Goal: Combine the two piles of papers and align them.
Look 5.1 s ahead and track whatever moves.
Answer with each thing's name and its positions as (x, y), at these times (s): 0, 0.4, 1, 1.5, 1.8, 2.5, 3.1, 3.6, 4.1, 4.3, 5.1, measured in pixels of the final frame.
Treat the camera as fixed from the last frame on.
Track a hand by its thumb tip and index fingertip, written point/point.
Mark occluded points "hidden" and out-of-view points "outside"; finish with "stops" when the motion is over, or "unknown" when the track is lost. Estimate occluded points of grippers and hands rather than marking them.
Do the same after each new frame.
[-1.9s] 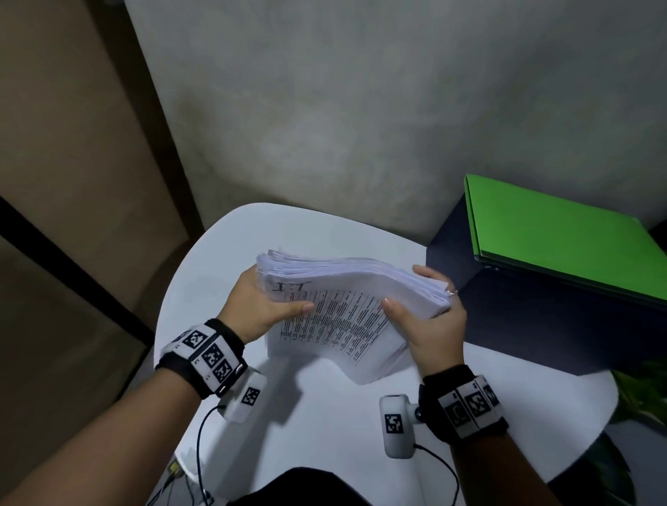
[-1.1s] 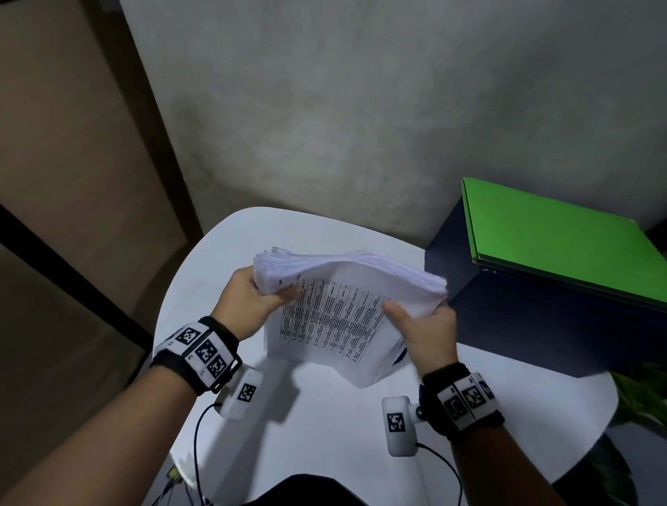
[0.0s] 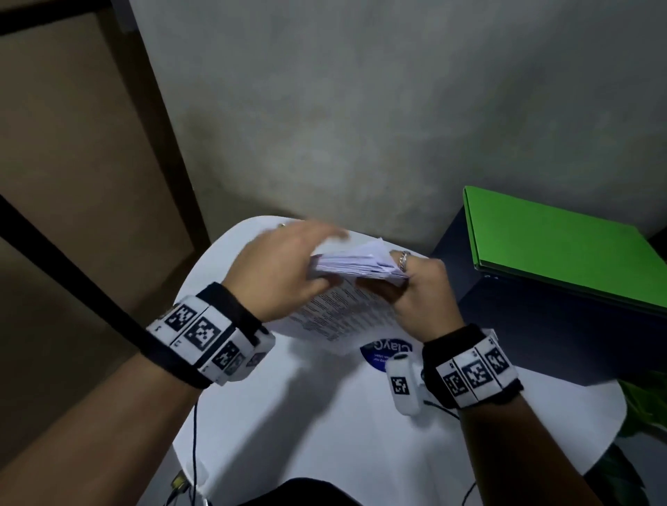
stack of printed white papers: (344, 292) (319, 247) (351, 263) (363, 286) (362, 314) (364, 319) (365, 314) (366, 314) (367, 314) (366, 310) (362, 311)
left hand: (341, 275)/(341, 240) (261, 227)/(259, 219) (283, 287)/(244, 279) (310, 267)/(312, 262) (323, 294)/(304, 268) (299, 246)/(303, 238) (307, 239)/(312, 230) (334, 287)/(314, 242) (317, 259)/(315, 246) (319, 259)/(308, 239) (328, 248)/(321, 242)
right hand: (359, 272)/(366, 267) (368, 309)/(387, 310) (396, 268)/(405, 258) (416, 295)/(416, 304) (394, 325)/(409, 307) (431, 286)/(439, 280) (439, 286)/(446, 274) (408, 303)/(437, 281) (432, 285)/(436, 278) (439, 286)/(447, 273) (405, 307)/(432, 284)

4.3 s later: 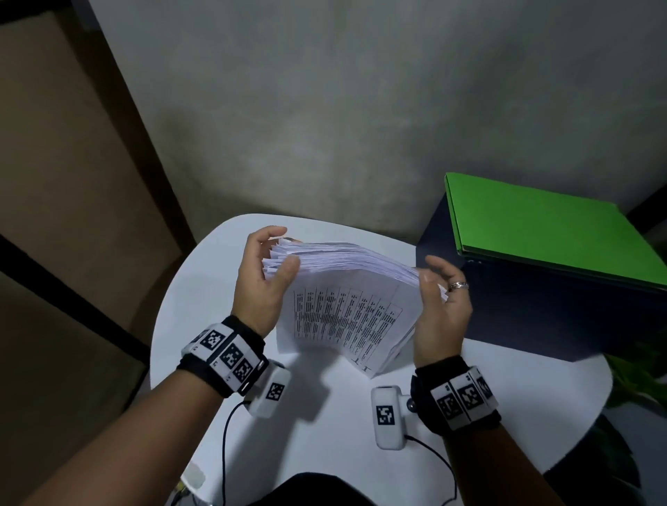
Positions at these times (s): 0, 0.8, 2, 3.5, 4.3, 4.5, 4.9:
stack of printed white papers: (349, 303) (346, 304) (348, 309) (349, 320) (338, 297) (319, 294) (327, 310)
left hand: (298, 254)/(288, 235) (308, 243)/(301, 237) (278, 249)/(284, 240) (304, 300)/(305, 282) (306, 266)/(302, 251) (306, 253)/(289, 261) (242, 301)/(234, 281)
right hand: (420, 273)/(428, 260) (388, 297)/(415, 272) (417, 273)/(413, 268) (378, 314)/(386, 301) (385, 276)/(420, 234) (342, 262)/(341, 222) (385, 271)/(382, 263)

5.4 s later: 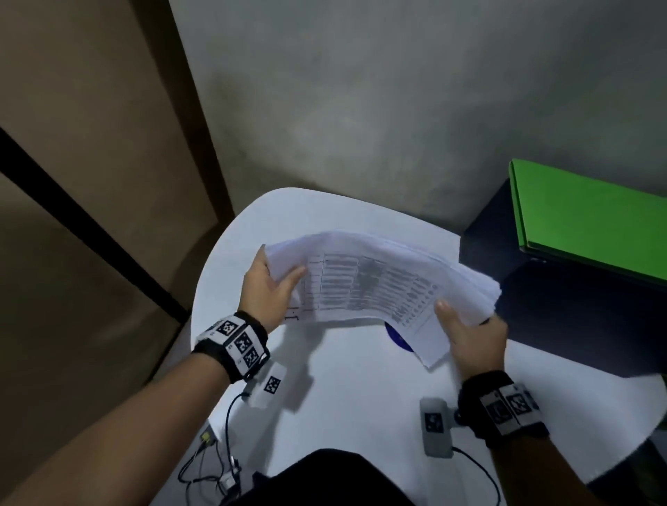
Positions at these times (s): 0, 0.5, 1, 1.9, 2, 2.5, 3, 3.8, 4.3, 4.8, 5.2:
stack of printed white papers: (375, 287) (375, 310) (370, 311) (364, 310) (364, 310) (365, 314) (389, 285) (396, 290) (403, 288) (394, 294) (396, 291)
left hand: (302, 267)/(291, 252) (311, 291)/(302, 278) (302, 268)/(306, 267) (320, 280)/(325, 264) (319, 277)/(327, 266) (335, 297)/(333, 272) (355, 269)/(343, 261) (350, 265)/(333, 237) (366, 257)/(343, 225) (369, 265)/(340, 228) (351, 244)/(341, 227)
right hand: (440, 304)/(448, 297) (445, 313)/(469, 297) (449, 311)/(447, 305) (427, 318)/(435, 297) (433, 315)/(437, 305) (429, 318)/(430, 302) (451, 281)/(531, 243) (425, 294)/(441, 276) (444, 273)/(486, 243) (428, 288)/(456, 278) (425, 299)/(443, 277)

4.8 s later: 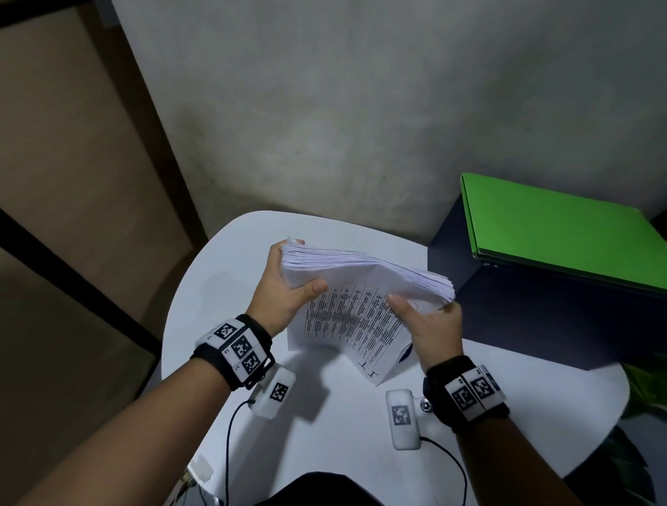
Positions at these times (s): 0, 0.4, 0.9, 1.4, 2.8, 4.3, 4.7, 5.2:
stack of printed white papers: (357, 307) (358, 304) (356, 301) (347, 280) (351, 324) (353, 328) (358, 313) (357, 318)
left hand: (327, 281)/(302, 248) (307, 263)/(304, 246) (284, 234)/(296, 228) (364, 275)/(363, 230) (280, 289)/(285, 287) (284, 310)/(274, 285) (290, 296)/(288, 292) (297, 322)/(288, 308)
right hand: (388, 298)/(418, 288) (386, 309)/(402, 288) (384, 308)/(403, 292) (375, 280)/(380, 269) (424, 326)/(441, 306) (424, 338)/(442, 316) (417, 323)/(428, 312) (403, 344)/(413, 333)

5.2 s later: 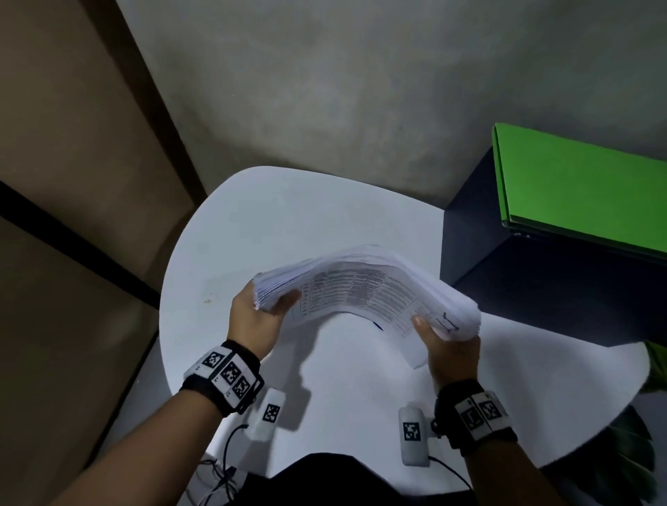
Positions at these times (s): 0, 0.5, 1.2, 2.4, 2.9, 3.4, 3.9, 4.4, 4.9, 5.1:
stack of printed white papers: (365, 290) (360, 283) (362, 263) (357, 280) (368, 284) (366, 289) (368, 290) (366, 257) (355, 266) (357, 265)
left hand: (298, 293)/(288, 278) (294, 273)/(234, 217) (314, 237)/(318, 216) (328, 265)/(314, 243) (336, 278)/(304, 235) (286, 215)/(305, 204) (329, 273)/(303, 228) (359, 239)/(345, 167) (284, 238)/(275, 215) (287, 277)/(279, 261)
right hand: (413, 319)/(425, 307) (421, 279)/(429, 276) (406, 259)/(419, 242) (396, 288)/(412, 274) (402, 278)/(423, 268) (464, 246)/(459, 230) (388, 292)/(407, 271) (388, 246)/(401, 245) (430, 269)/(445, 260) (420, 301)/(434, 294)

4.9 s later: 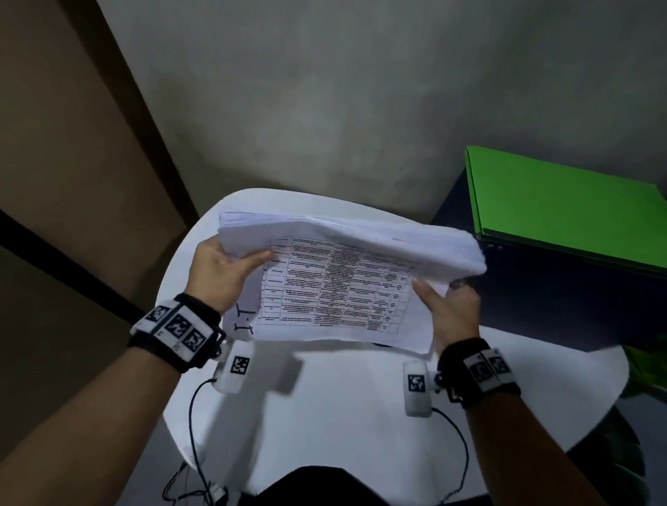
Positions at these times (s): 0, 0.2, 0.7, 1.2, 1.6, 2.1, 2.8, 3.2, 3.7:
stack of printed white papers: (342, 280) (344, 278) (337, 308) (321, 301) (344, 263) (349, 291) (342, 286) (346, 284) (329, 328)
left hand: (274, 255)/(265, 233) (277, 292)/(269, 277) (273, 296)/(268, 276) (298, 260)/(289, 249) (293, 245)/(207, 161) (309, 301)/(295, 269) (292, 254)/(279, 237) (297, 265)/(292, 246) (298, 291)/(275, 287)
right hand: (411, 280)/(426, 272) (405, 311)/(417, 304) (402, 310)/(415, 298) (350, 305)/(369, 252) (390, 270)/(395, 255) (367, 310)/(384, 290) (366, 301)/(383, 279) (370, 299)/(388, 281) (369, 325)/(369, 314)

